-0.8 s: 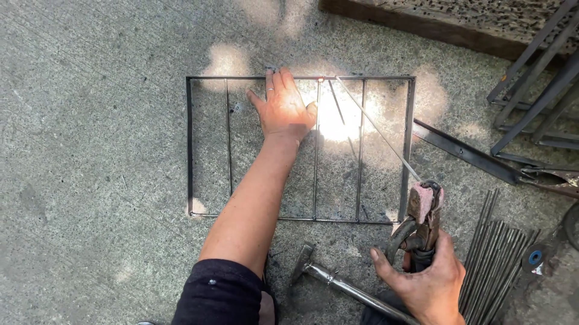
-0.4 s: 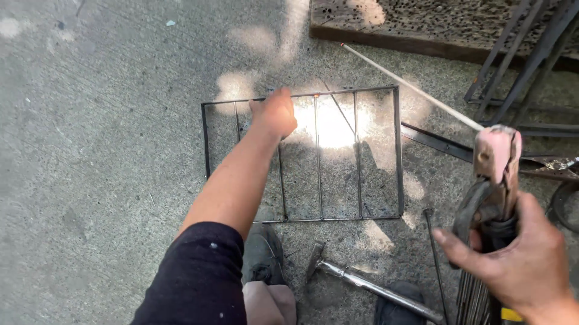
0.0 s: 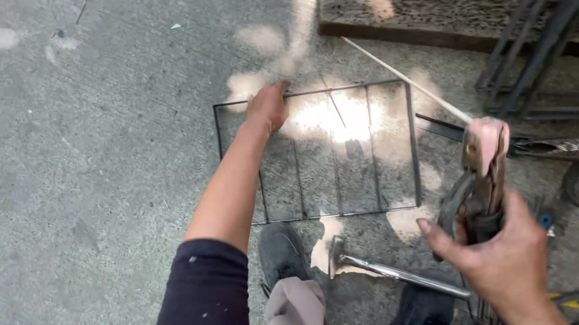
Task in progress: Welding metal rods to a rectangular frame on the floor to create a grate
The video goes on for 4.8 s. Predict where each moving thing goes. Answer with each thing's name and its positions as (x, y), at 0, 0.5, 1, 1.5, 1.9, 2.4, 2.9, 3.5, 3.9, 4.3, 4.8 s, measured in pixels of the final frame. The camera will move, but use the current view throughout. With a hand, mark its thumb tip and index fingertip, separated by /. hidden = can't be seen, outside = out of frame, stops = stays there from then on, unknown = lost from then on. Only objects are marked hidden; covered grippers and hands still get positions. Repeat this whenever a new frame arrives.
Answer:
pink-tipped electrode holder with welding rod: (482, 181) (388, 208) (393, 201) (417, 191) (409, 193) (367, 203) (357, 200) (357, 200) (356, 199) (355, 196) (352, 194)
small flat pale spacer strip: hidden (345, 123) (323, 127) (312, 127) stops
left hand: (275, 103)/(283, 84) (286, 118)/(265, 86) (334, 124)/(319, 131) (296, 130)/(294, 134) (320, 141)/(289, 139) (340, 155)/(300, 149) (337, 157)/(300, 148) stops
right hand: (430, 225)/(468, 208) (350, 236)/(384, 214) (353, 227)/(384, 211) (369, 215)/(405, 205) (364, 220)/(397, 209) (334, 232)/(367, 206) (326, 230)/(362, 203) (325, 230)/(360, 205) (326, 230)/(359, 204) (325, 226)/(357, 198) (323, 224)/(354, 197)

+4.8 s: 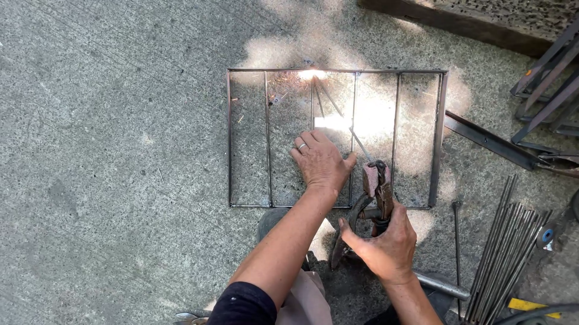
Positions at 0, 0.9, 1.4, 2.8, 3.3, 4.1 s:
pink-tipped electrode holder with welding rod: (379, 196) (376, 194) (376, 196) (374, 196) (374, 193) (396, 191)

